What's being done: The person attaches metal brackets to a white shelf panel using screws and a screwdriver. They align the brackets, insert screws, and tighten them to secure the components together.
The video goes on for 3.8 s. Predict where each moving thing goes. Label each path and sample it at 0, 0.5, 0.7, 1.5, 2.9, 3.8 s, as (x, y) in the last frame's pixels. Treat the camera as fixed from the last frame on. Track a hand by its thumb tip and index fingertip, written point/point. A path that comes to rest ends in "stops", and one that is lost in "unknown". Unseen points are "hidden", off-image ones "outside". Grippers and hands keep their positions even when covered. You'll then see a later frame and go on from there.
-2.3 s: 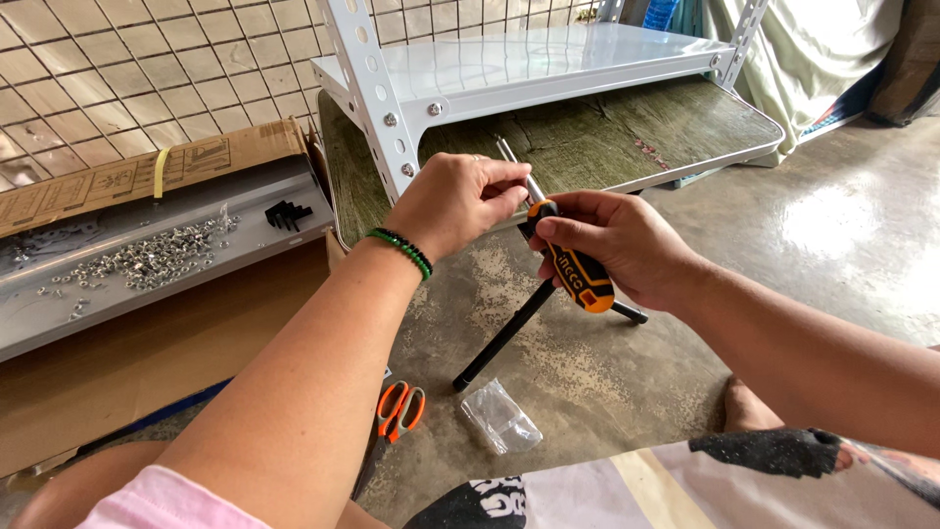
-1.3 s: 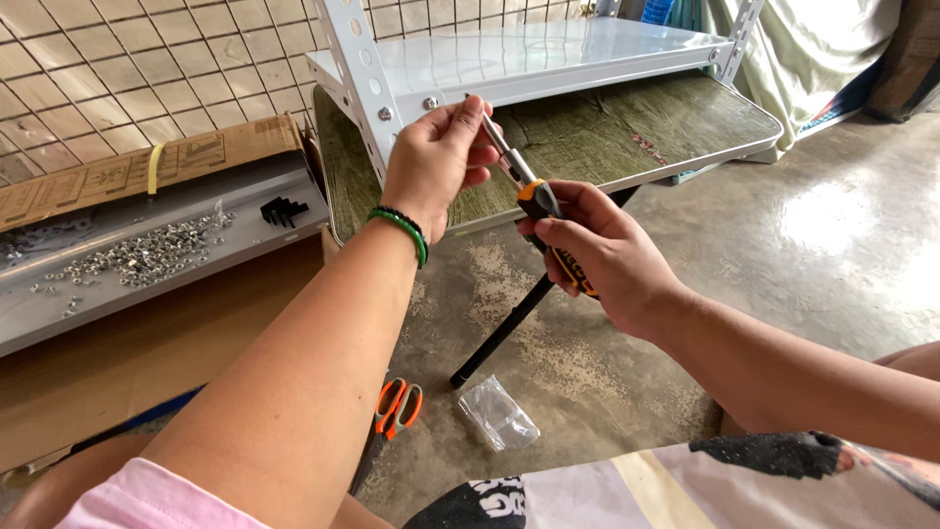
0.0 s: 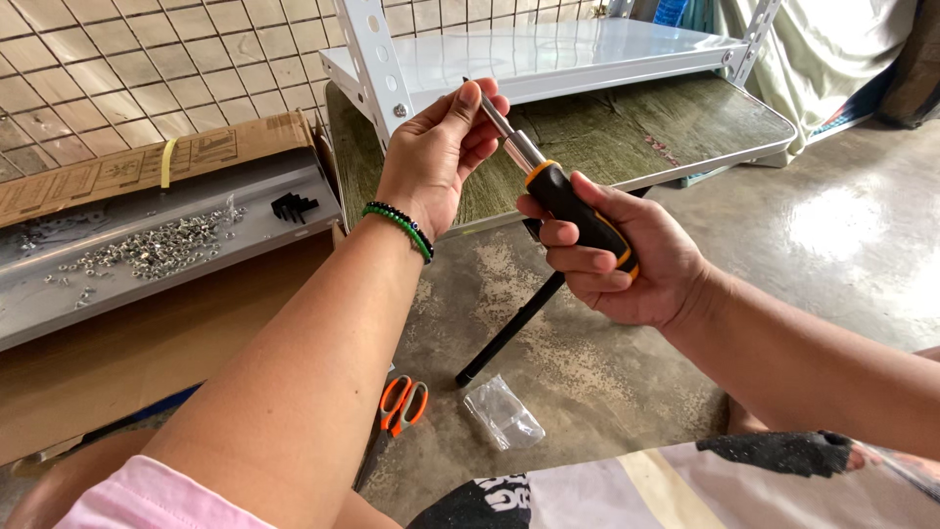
black and orange screwdriver: (552, 185) (550, 180) (536, 189) (538, 196) (541, 150) (565, 151)
left hand: (473, 90)/(491, 94) (467, 85)/(487, 83) (460, 88)/(481, 89) (466, 100)/(481, 108) (421, 135)/(431, 127) (431, 151)/(435, 139)
right hand: (579, 171)/(525, 205) (574, 171)/(516, 203) (560, 185)/(521, 215) (529, 229)/(540, 201) (553, 180)/(560, 143) (571, 164)/(572, 162)

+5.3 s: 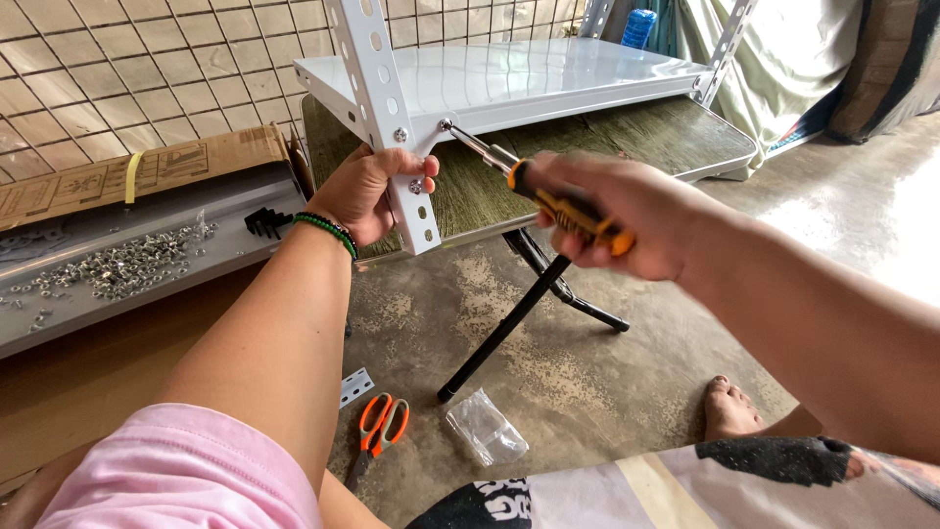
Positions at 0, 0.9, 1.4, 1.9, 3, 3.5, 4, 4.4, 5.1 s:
black and orange screwdriver: (535, 182) (534, 186) (528, 212) (513, 228) (536, 202) (528, 176) (536, 162) (535, 149) (534, 163)
left hand: (421, 161)/(422, 156) (419, 162)/(423, 158) (417, 158)/(417, 165) (398, 154)/(369, 154) (506, 150)/(507, 159) (343, 103)/(403, 128) (416, 154)/(426, 143) (421, 160)/(431, 149) (415, 157)/(418, 163)
right hand: (536, 192)/(542, 196) (544, 180)/(539, 209) (532, 217)/(521, 220) (531, 232)/(508, 226) (543, 203)/(533, 198) (535, 206)/(542, 176) (555, 202)/(550, 138) (561, 152)/(557, 137) (551, 179)/(555, 178)

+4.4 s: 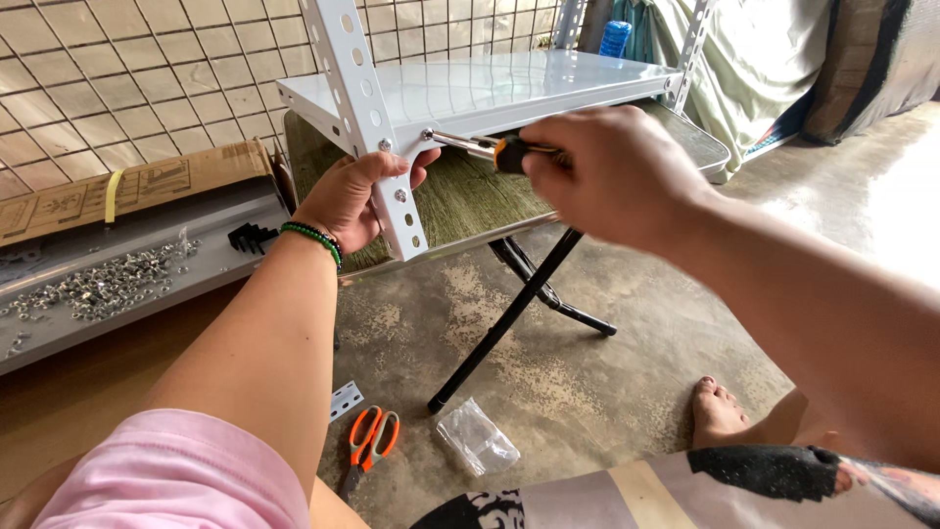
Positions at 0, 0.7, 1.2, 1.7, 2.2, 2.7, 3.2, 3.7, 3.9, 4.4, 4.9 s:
black and orange screwdriver: (514, 154) (514, 168) (515, 174) (520, 165) (516, 174) (522, 176) (509, 185) (508, 395) (508, 395) (508, 395) (516, 402)
left hand: (403, 169)/(413, 157) (397, 166)/(401, 171) (397, 165)/(396, 170) (396, 164)/(393, 167) (396, 163)/(394, 166) (396, 165)/(394, 167) (395, 163)/(397, 168) (408, 173)/(401, 171) (398, 165)/(395, 165) (365, 160)/(399, 147) (355, 178)/(376, 162)
right hand: (539, 156)/(535, 142) (531, 183)/(536, 182) (528, 190)/(533, 182) (525, 170)/(530, 178) (518, 211)/(531, 182) (526, 200)/(533, 190) (506, 187)/(513, 183) (503, 176)/(518, 186) (536, 223)/(536, 232) (544, 344)/(539, 346) (556, 427)/(532, 434)

